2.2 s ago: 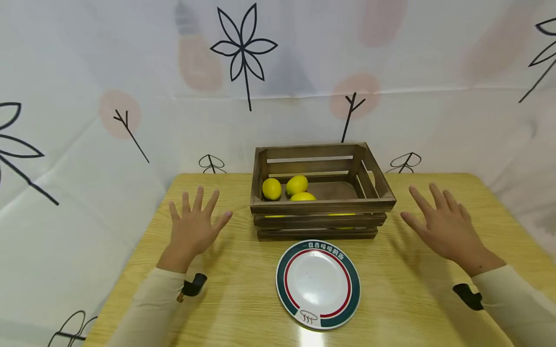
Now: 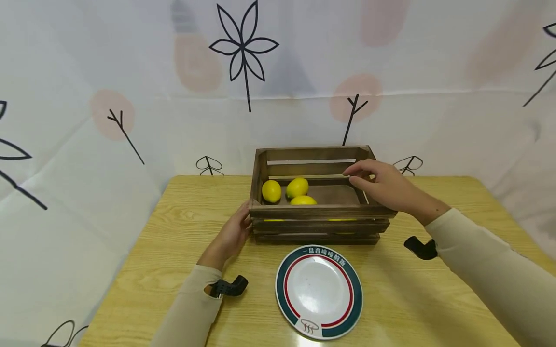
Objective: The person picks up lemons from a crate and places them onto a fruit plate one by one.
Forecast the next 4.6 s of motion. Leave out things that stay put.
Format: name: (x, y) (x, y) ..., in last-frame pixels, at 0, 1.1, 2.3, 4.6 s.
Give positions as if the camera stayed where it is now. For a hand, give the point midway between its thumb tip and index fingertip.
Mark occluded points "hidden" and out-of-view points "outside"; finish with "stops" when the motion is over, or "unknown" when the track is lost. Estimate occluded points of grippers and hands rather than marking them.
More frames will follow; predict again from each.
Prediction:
right hand: (356, 177) (347, 187) (335, 203) unknown

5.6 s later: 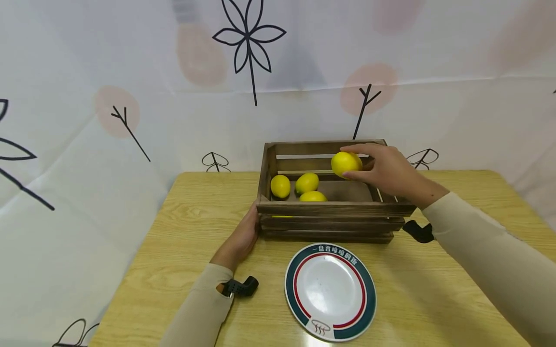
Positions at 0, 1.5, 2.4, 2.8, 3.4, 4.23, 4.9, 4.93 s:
yellow lemon: (346, 164) (343, 222) (318, 251) (319, 261) (321, 263) (320, 263) (311, 273) (311, 273)
right hand: (351, 164) (354, 228) (325, 258) (323, 267) (323, 266) (324, 262) (327, 257) (327, 256)

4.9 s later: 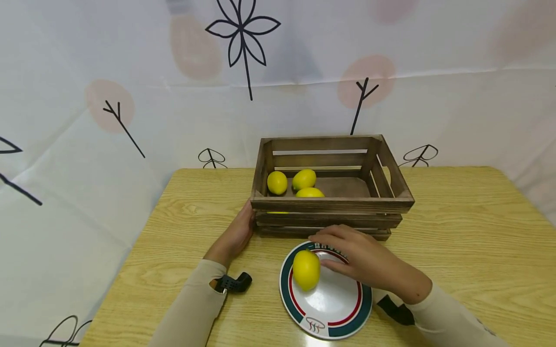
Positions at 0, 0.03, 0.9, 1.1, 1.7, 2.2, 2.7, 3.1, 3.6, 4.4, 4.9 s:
right hand: (323, 254) (323, 253) (334, 229) (333, 217) (315, 175) (306, 162) (306, 166) (311, 162) (307, 159) (300, 174) (305, 179)

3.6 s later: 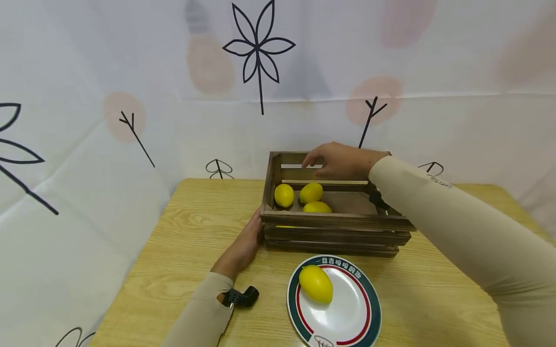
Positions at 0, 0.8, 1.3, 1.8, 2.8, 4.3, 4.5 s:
yellow lemon: (311, 194) (311, 194) (311, 194) (316, 197) (315, 194) (321, 164) (323, 167)
right hand: (317, 173) (308, 187) (313, 191) (317, 198) (318, 197) (326, 167) (329, 169)

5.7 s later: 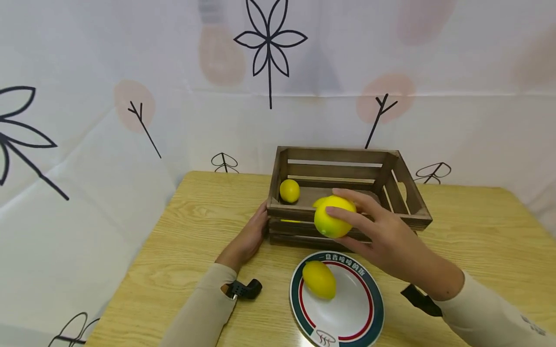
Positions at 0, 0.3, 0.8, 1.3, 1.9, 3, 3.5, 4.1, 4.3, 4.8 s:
yellow lemon: (334, 217) (335, 229) (336, 243) (336, 257) (336, 263) stops
right hand: (343, 228) (342, 240) (342, 248) (339, 262) (338, 266) (337, 269) (338, 266) (344, 260) (345, 255) (356, 235)

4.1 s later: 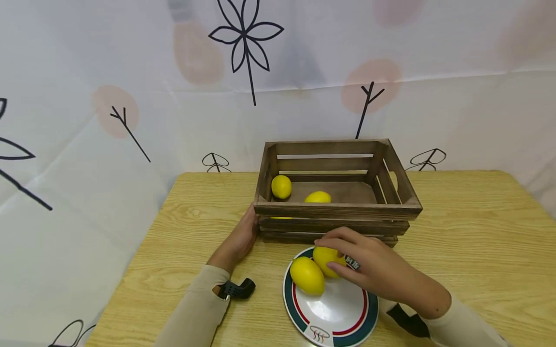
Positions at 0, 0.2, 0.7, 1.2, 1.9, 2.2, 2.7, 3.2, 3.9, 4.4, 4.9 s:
right hand: (331, 259) (332, 254) (339, 236) (331, 205) (325, 162) (320, 163) (316, 165) (314, 177) (316, 192) (320, 198) (320, 202)

